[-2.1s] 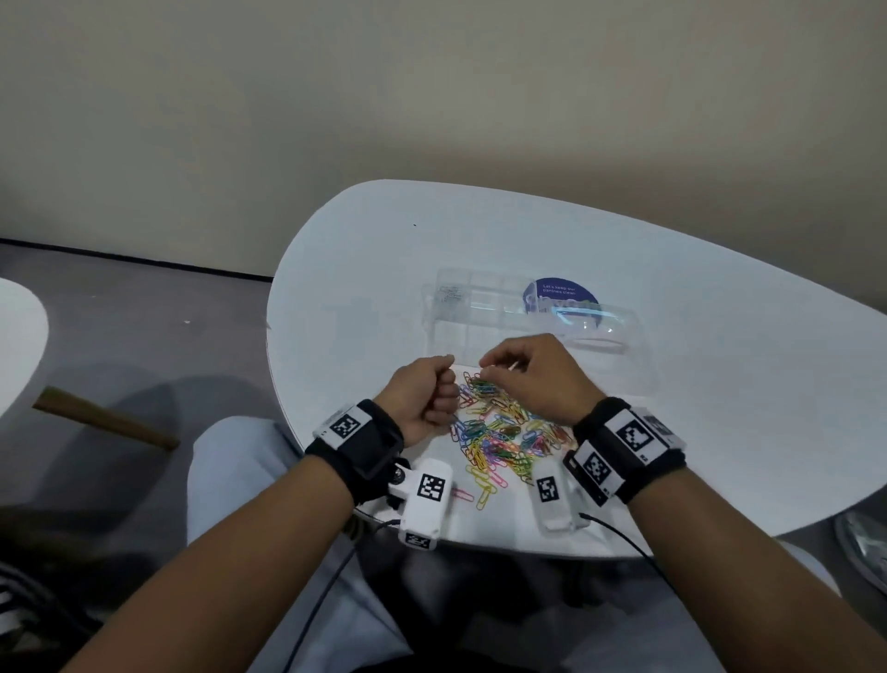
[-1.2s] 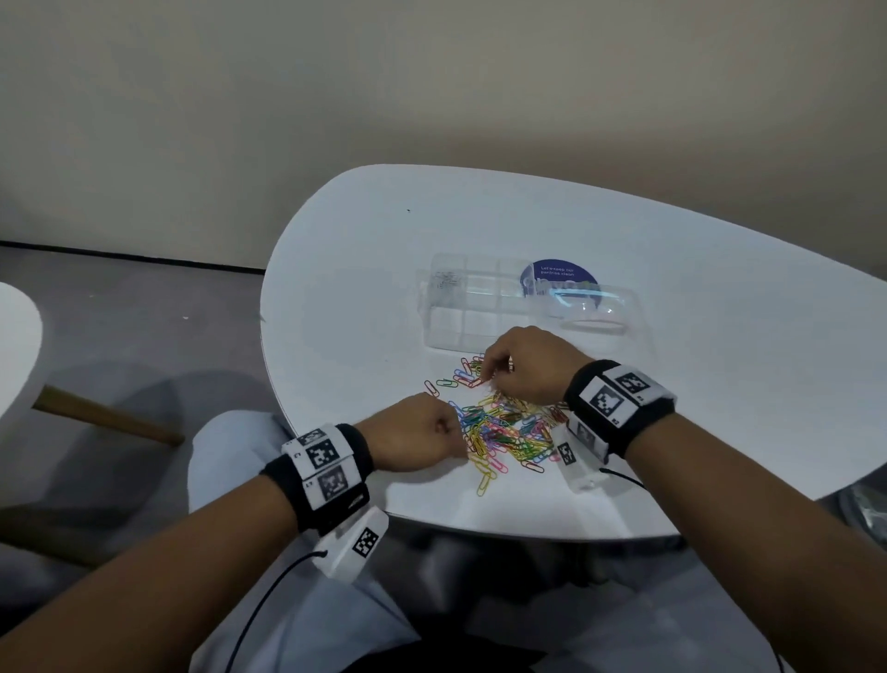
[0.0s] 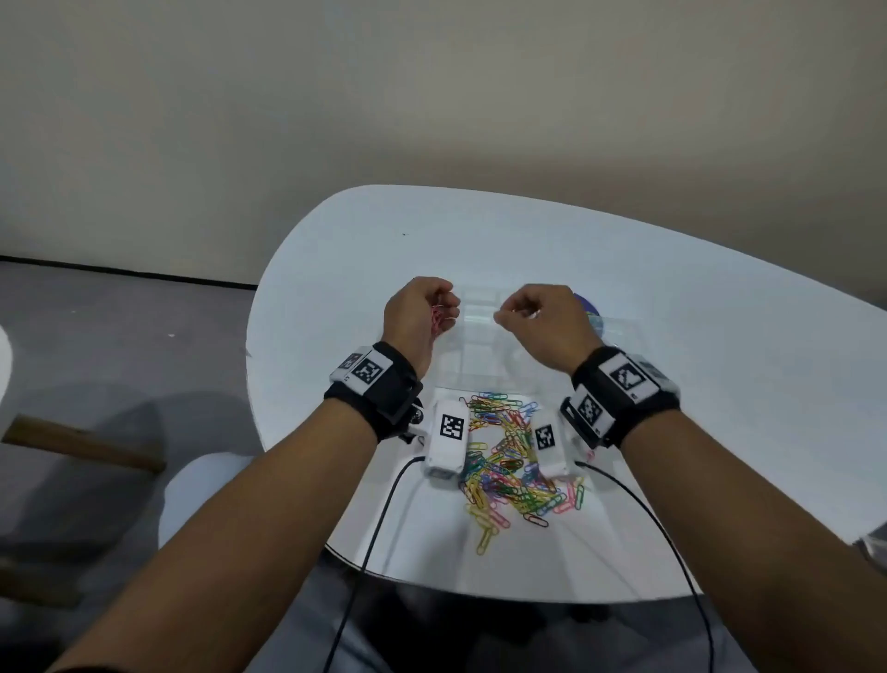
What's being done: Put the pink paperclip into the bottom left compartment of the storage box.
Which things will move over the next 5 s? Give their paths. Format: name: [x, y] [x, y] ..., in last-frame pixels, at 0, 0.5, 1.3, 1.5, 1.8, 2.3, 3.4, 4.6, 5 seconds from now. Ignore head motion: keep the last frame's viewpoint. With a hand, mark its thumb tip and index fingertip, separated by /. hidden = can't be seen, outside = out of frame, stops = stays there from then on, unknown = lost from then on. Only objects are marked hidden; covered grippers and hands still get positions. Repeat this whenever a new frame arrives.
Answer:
small bunch of pink paperclips: [439, 316] [438, 362] stops
left hand: [442, 293]/[452, 291] [430, 274]/[455, 271] [416, 342]/[421, 340] [409, 342]/[416, 340] [415, 339]/[420, 338] [427, 380]/[426, 380] [492, 487]/[491, 486] [470, 489]/[479, 483] [473, 493]/[475, 490]
right hand: [498, 312]/[504, 317] [534, 329]/[537, 334] [432, 348]/[420, 343] [434, 341]/[419, 334] [441, 333]/[427, 324] [503, 343]/[496, 343] [519, 485]/[526, 495] [527, 457]/[522, 458] [516, 467]/[517, 462]

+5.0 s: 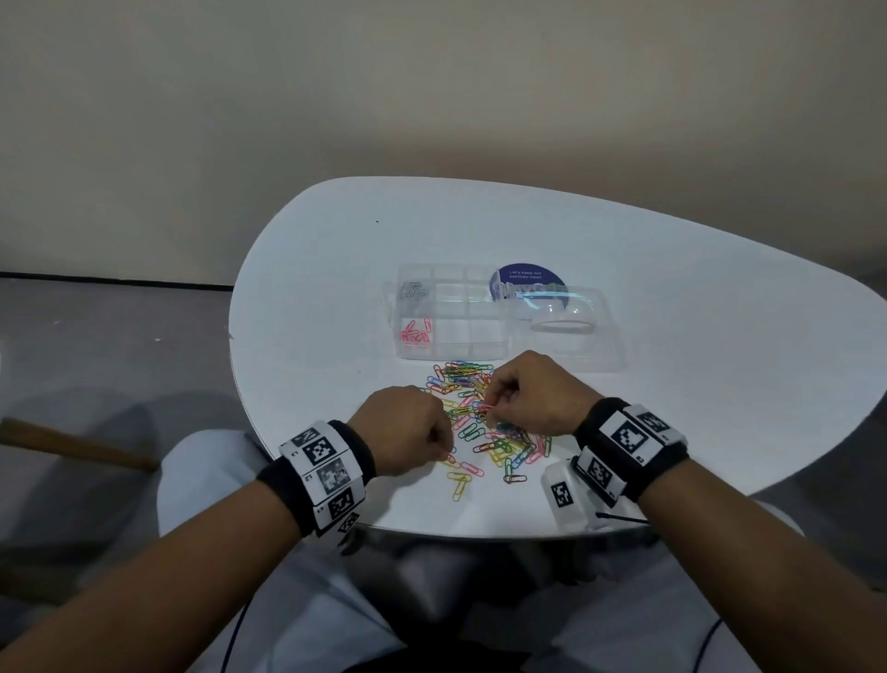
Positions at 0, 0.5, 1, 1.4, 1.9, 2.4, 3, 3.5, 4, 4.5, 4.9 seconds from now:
pink paperclip: [471, 469] [470, 468] [469, 468] [469, 468] [463, 413] hidden hidden hidden hidden hidden hidden
left hand: [450, 446]/[453, 445] [437, 401]/[444, 403] [445, 430]/[439, 435] [438, 423]/[435, 435] [428, 381]/[436, 391] [460, 377]/[448, 416] [462, 427]/[455, 419] [466, 429]/[458, 434] [505, 378]/[512, 384] [524, 456]/[509, 441] [520, 424]/[506, 422]
right hand: [489, 420]/[489, 415] [474, 468]/[471, 468] [488, 463]/[484, 466] [484, 461]/[484, 465] [467, 409]/[472, 420] [473, 386]/[467, 390] [474, 383]/[475, 391] [501, 379]/[501, 385] [494, 382]/[493, 377] [550, 455]/[556, 448] [526, 469]/[537, 447]

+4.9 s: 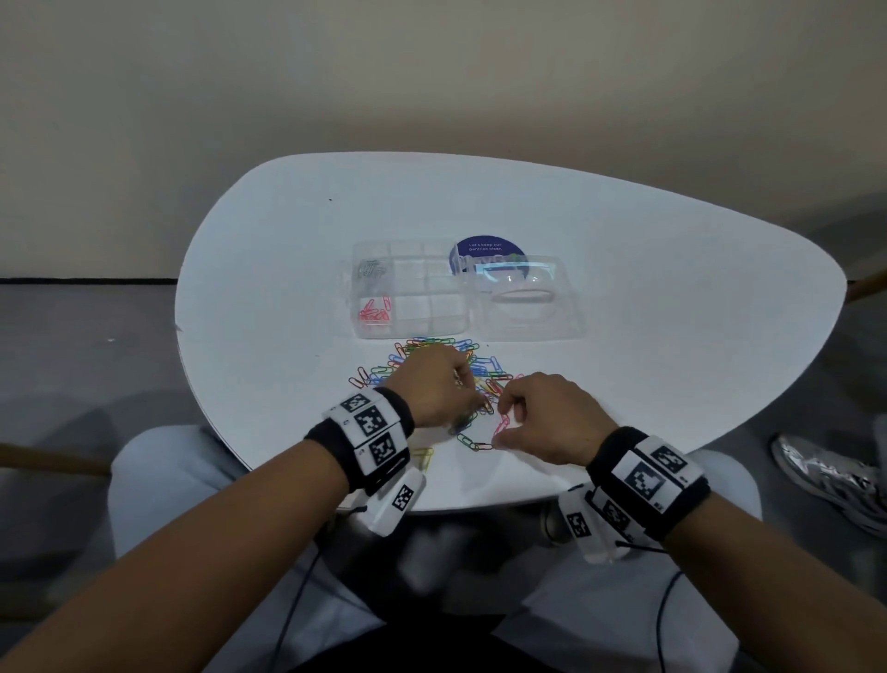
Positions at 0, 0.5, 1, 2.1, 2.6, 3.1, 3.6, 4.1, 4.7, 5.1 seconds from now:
handful of pink paperclips: hidden hidden hidden [460, 350] hidden hidden hidden [393, 358] [381, 330] [373, 311]
left hand: [482, 396]/[468, 395] [464, 387]/[459, 394] [464, 390]/[455, 398] [465, 339]/[477, 336] [506, 348]/[494, 350] [510, 388]/[512, 381] [482, 370]/[478, 371] [400, 321]/[403, 337] [361, 239]/[350, 262] [358, 232]/[368, 254]
right hand: [489, 439]/[499, 417] [496, 419]/[504, 418] [508, 422]/[497, 427] [484, 313]/[482, 313] [534, 380]/[527, 385] [543, 396]/[520, 402] [503, 387]/[498, 389] [490, 390]/[488, 385] [474, 313]/[488, 323] [502, 336]/[509, 344]

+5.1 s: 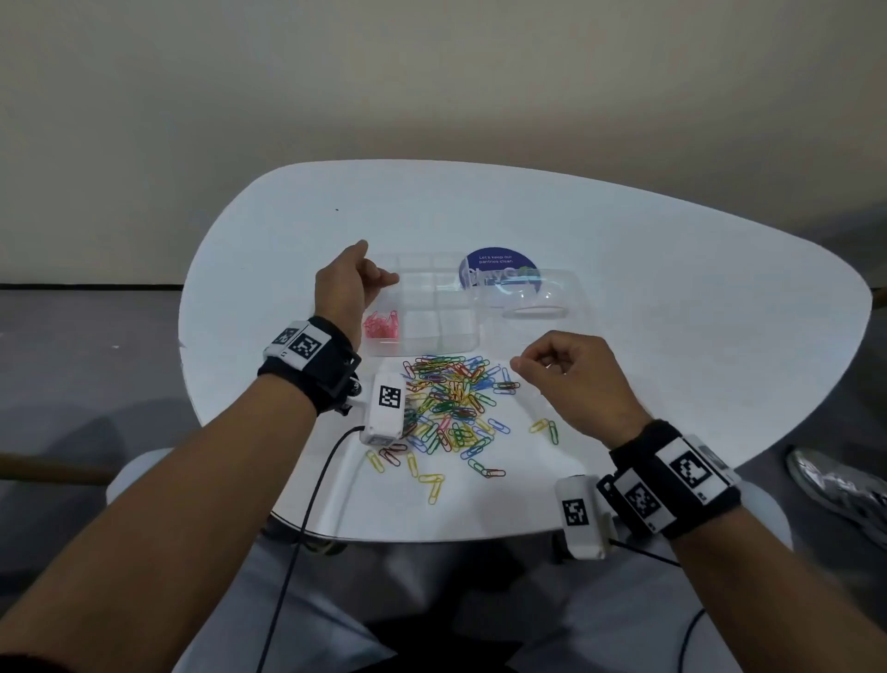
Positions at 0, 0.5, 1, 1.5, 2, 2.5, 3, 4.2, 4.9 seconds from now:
left hand: [365, 249]/[374, 272] [404, 384]/[383, 403] [404, 415]/[407, 408] [392, 421]/[399, 423] [405, 409]/[405, 396] [383, 297]/[382, 312] [365, 317]/[356, 312] [289, 359]/[302, 343] [240, 335]/[250, 329]
right hand: [514, 360]/[522, 369] [456, 415]/[438, 426] [470, 417]/[463, 424] [401, 325]/[396, 326] [438, 313]/[444, 318] [411, 299]/[414, 305] [371, 328]/[371, 336] [391, 305]/[384, 313] [387, 311]/[382, 315]

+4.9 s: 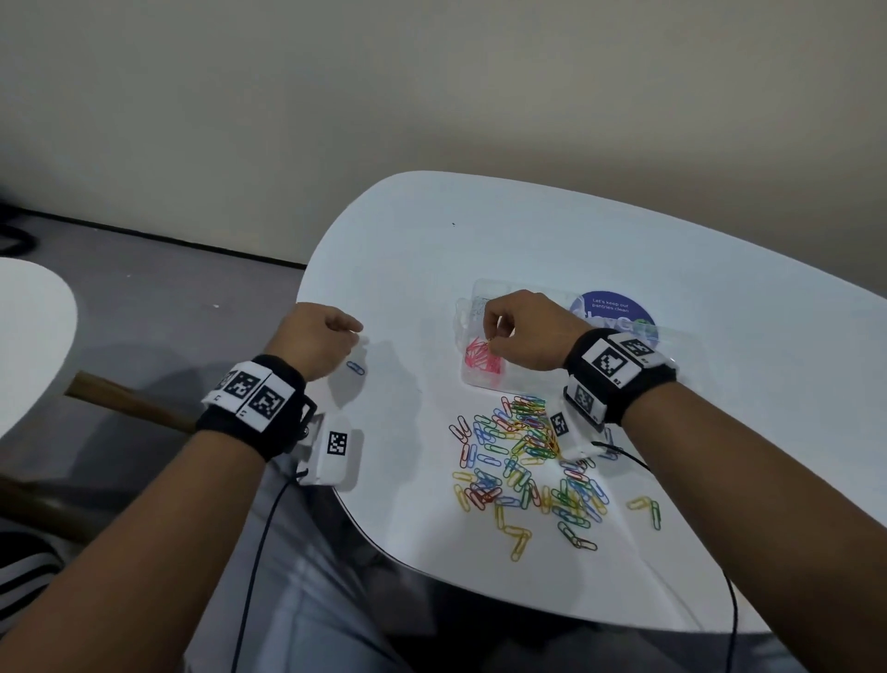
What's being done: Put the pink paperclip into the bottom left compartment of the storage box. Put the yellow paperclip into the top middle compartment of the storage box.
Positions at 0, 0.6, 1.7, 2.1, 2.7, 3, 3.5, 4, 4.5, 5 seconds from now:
yellow paperclip: hidden [540, 333] [518, 313] stops
left hand: [351, 335]/[362, 332] [372, 368]/[371, 378] [442, 367]/[440, 372] [495, 345]/[496, 343] [504, 495]/[516, 498] [493, 515]/[511, 508] [505, 500]/[494, 501] [501, 499]/[498, 505] [496, 512]/[494, 517] [499, 473]/[521, 487]
right hand: [498, 342]/[492, 345] [556, 327]/[552, 327] [613, 333]/[612, 337] [537, 418]/[528, 421] [548, 430]/[539, 437] [536, 548]/[514, 538] [518, 537]/[522, 539] [543, 542]/[533, 551] [547, 532]/[537, 539] [556, 512]/[555, 517]

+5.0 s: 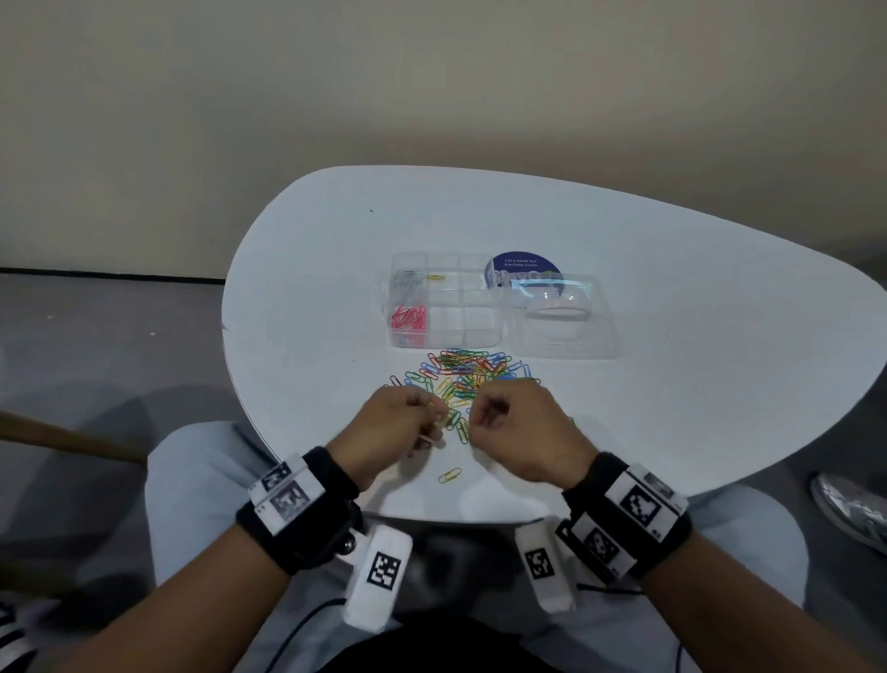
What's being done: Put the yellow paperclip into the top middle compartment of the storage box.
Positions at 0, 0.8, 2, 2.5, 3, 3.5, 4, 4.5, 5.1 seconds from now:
left hand: [426, 413]/[445, 418] [457, 471]/[445, 471] [504, 398]/[489, 421] [502, 419]/[504, 417] [488, 400]/[487, 411] [476, 422]/[488, 419] [467, 413]/[475, 424] [473, 427]/[468, 432] [463, 360]/[457, 362]
right hand: [476, 432]/[474, 435] [476, 426]/[465, 424] [563, 413]/[561, 412] [551, 416]/[543, 418] [527, 420]/[517, 432] [513, 420]/[507, 431] [509, 429]/[501, 433] [516, 438]/[515, 436] [483, 374]/[484, 380]

